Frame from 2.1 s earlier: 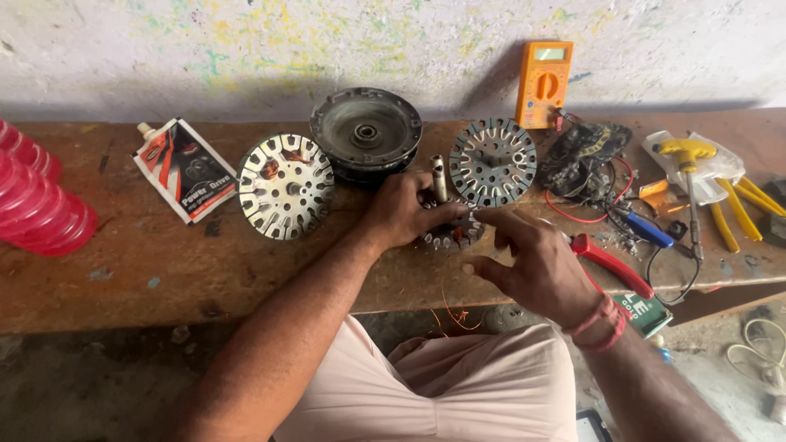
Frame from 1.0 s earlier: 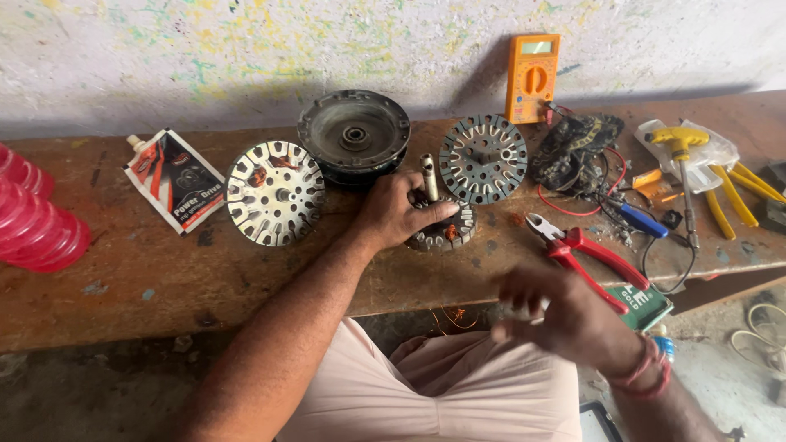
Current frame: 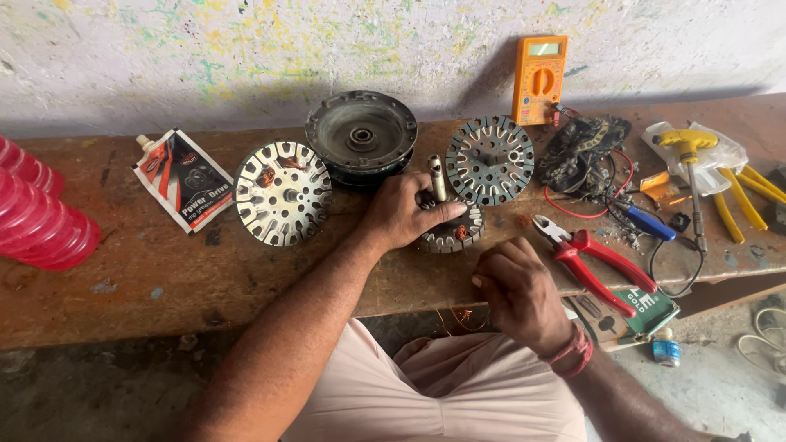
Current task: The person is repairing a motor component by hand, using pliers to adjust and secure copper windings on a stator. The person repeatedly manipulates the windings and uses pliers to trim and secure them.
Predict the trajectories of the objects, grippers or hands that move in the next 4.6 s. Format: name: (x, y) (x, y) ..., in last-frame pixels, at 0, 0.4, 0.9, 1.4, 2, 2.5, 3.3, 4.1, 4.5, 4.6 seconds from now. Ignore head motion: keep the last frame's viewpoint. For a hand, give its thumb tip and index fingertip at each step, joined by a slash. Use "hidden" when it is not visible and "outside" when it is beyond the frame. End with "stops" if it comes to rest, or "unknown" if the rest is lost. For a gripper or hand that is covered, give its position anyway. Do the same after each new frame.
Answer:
left hand: (462, 212)/(444, 202) (461, 211)/(440, 207) (460, 211)/(445, 203) (459, 212)/(442, 203) (454, 201)/(441, 201) (460, 212)/(437, 206) (464, 215)/(440, 208) (462, 213)/(438, 209) (456, 195)/(441, 201) (461, 200)/(441, 209)
right hand: (483, 275)/(484, 278) (494, 235)/(489, 234) (487, 298)/(480, 294) (442, 305)/(459, 275) (451, 390)/(447, 386) (472, 354)/(468, 339) (467, 226)/(473, 224) (508, 284)/(512, 286) (485, 277)/(535, 220) (461, 282)/(522, 199)

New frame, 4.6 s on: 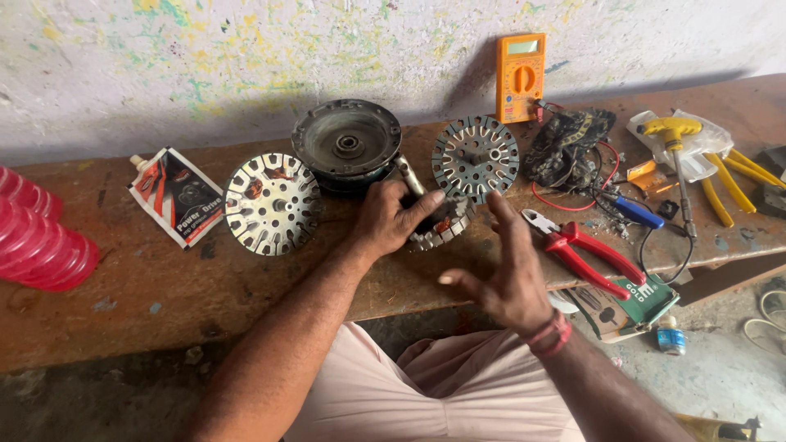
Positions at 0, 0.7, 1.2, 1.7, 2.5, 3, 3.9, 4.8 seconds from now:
small metal stator with shaft and copper windings: (440, 223) (451, 225) (457, 227) (451, 232) (457, 228) (459, 228) (471, 223) (468, 226)
left hand: (440, 198)/(423, 208) (431, 183)/(410, 202) (465, 232)/(452, 218) (443, 221)/(436, 218) (451, 223)/(448, 220) (447, 208)/(439, 219) (454, 228)/(447, 226) (476, 226)/(461, 226)
right hand: (443, 278)/(495, 193) (414, 256)/(480, 182) (420, 255)/(476, 180) (421, 264)/(475, 182) (427, 261)/(477, 185) (431, 262)/(476, 190) stops

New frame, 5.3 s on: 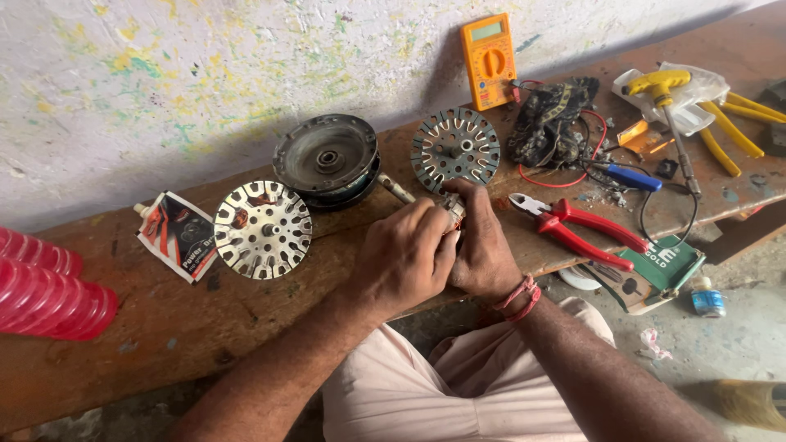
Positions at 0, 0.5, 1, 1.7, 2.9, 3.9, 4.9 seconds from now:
left hand: (457, 230)/(444, 228) (451, 232)/(441, 228) (442, 237)/(436, 234) (419, 265)/(418, 270) (453, 255)/(446, 258) (458, 235)/(443, 235) (476, 309)/(461, 306)
right hand: (432, 238)/(450, 180) (431, 238)/(450, 179) (414, 259)/(447, 179) (422, 258)/(454, 179) (419, 255)/(447, 173) (430, 237)/(447, 176) (421, 259)/(448, 176)

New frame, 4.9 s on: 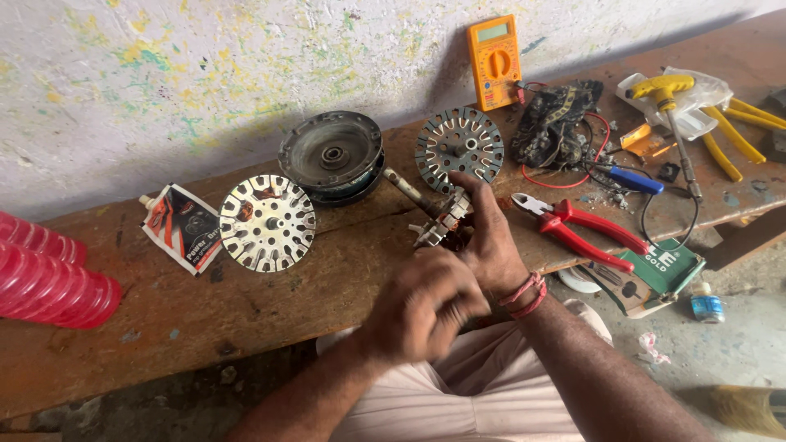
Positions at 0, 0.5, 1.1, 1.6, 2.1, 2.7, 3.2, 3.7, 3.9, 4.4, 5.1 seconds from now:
small metal stator with shaft and copper windings: (442, 219) (441, 218) (433, 212) (424, 218) (420, 221) (418, 224) (422, 229) (436, 247) stops
left hand: (479, 304)/(464, 301) (460, 363)/(456, 324) (414, 202)/(414, 187) (397, 195)/(416, 195) (398, 198)/(419, 188) (401, 206)/(420, 191) (406, 226)/(423, 207) (429, 234)/(434, 237) (433, 235)/(434, 239) (426, 239)/(419, 242) (432, 233)/(426, 238)
right hand: (424, 255)/(452, 174) (418, 260)/(454, 168) (426, 231)/(447, 167) (429, 222)/(446, 176) (422, 203)/(432, 175) (427, 212)/(440, 190) (432, 217)/(446, 193) (450, 249)/(453, 220) (449, 253)/(452, 223) (451, 247)/(449, 219) (450, 244)/(448, 222)

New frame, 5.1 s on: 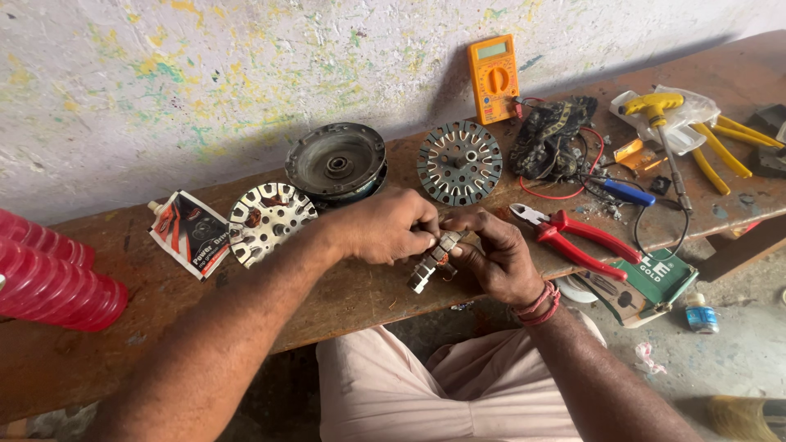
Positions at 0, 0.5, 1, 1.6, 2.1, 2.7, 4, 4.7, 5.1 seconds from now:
small metal stator with shaft and copper windings: (436, 257) (434, 251) (433, 251) (435, 249) (438, 243) (437, 242) (441, 241) (437, 243) (435, 241)
left hand: (433, 241)/(427, 246) (417, 243)/(411, 243) (427, 235)/(425, 243) (418, 236)/(429, 233) (397, 212)/(398, 214) (470, 350)/(463, 326) (447, 213)/(440, 215) (424, 236)/(429, 232) (440, 242)/(435, 232)
right hand: (450, 252)/(449, 231) (453, 249)/(450, 227) (456, 251)/(452, 229) (456, 248)/(454, 226) (462, 242)/(460, 218) stops

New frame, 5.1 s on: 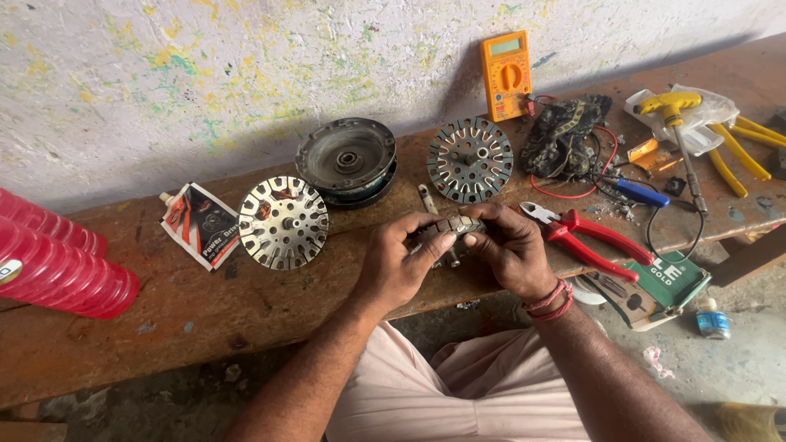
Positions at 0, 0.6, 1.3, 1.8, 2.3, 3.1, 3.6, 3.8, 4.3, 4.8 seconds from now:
small metal stator with shaft and copper windings: (445, 238) (441, 232) (427, 232) (428, 229) (429, 229) (429, 229) (438, 232) (444, 250) (445, 246) (420, 229)
left hand: (450, 239)/(445, 229) (442, 234)/(437, 213) (401, 211)/(424, 202) (400, 211)/(423, 198) (402, 211)/(427, 198) (403, 212)/(424, 192) (412, 226)/(435, 199) (405, 248)/(421, 212) (430, 230)/(427, 223) (423, 229)/(425, 202)
right hand: (469, 240)/(468, 215) (457, 231)/(458, 196) (427, 217)/(430, 189) (434, 224)/(438, 196) (430, 240)/(426, 216) (432, 238)/(434, 206) (426, 244)/(449, 197) (449, 258)/(451, 217) (498, 248)/(461, 233) (446, 250)/(434, 231)

